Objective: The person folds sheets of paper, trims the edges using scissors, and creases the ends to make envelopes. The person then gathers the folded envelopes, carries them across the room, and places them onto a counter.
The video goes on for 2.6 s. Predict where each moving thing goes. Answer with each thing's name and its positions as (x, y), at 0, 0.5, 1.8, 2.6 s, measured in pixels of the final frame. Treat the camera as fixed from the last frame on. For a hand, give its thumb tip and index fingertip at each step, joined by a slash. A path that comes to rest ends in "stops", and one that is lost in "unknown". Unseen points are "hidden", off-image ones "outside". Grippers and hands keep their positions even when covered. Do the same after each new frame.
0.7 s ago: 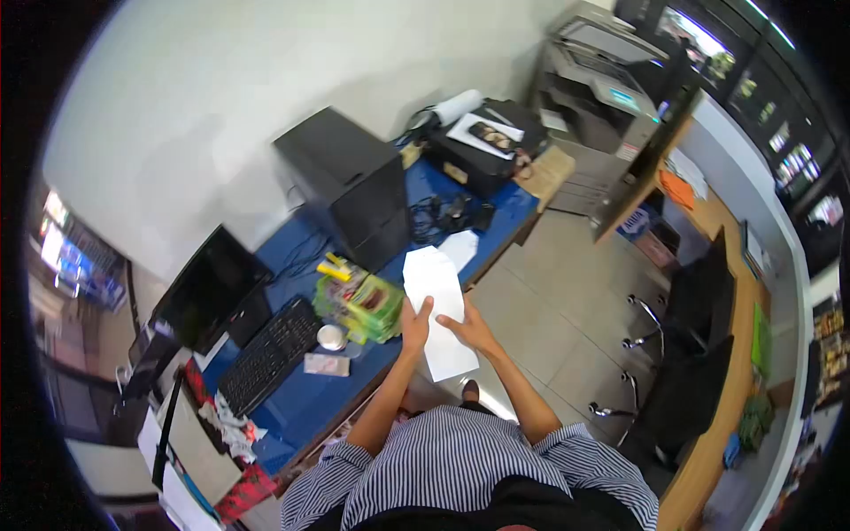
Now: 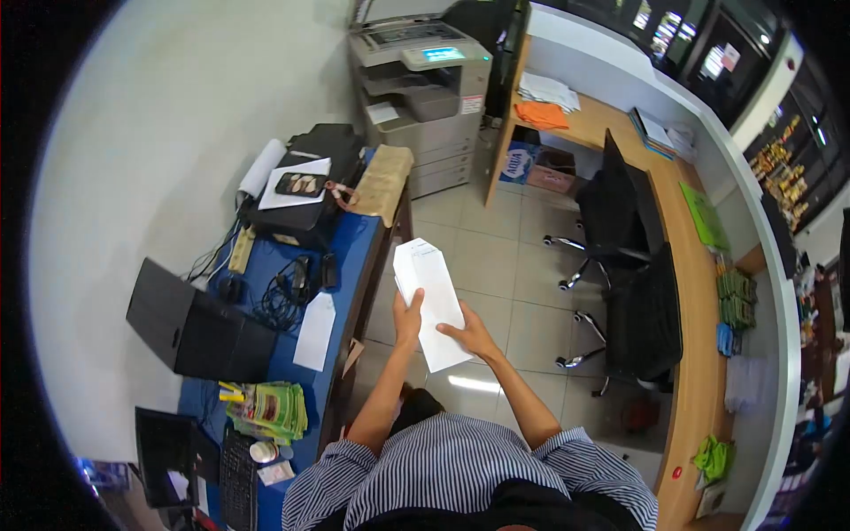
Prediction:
stack of white envelopes: (430, 303) (488, 212) (555, 122) (593, 112)
left hand: (421, 294)/(411, 286) (478, 241)/(473, 235) (553, 139)/(547, 135) (563, 116)/(564, 118)
right hand: (440, 328)/(446, 305) (487, 229)/(497, 221) (559, 135)/(563, 132) (595, 118)/(599, 119)

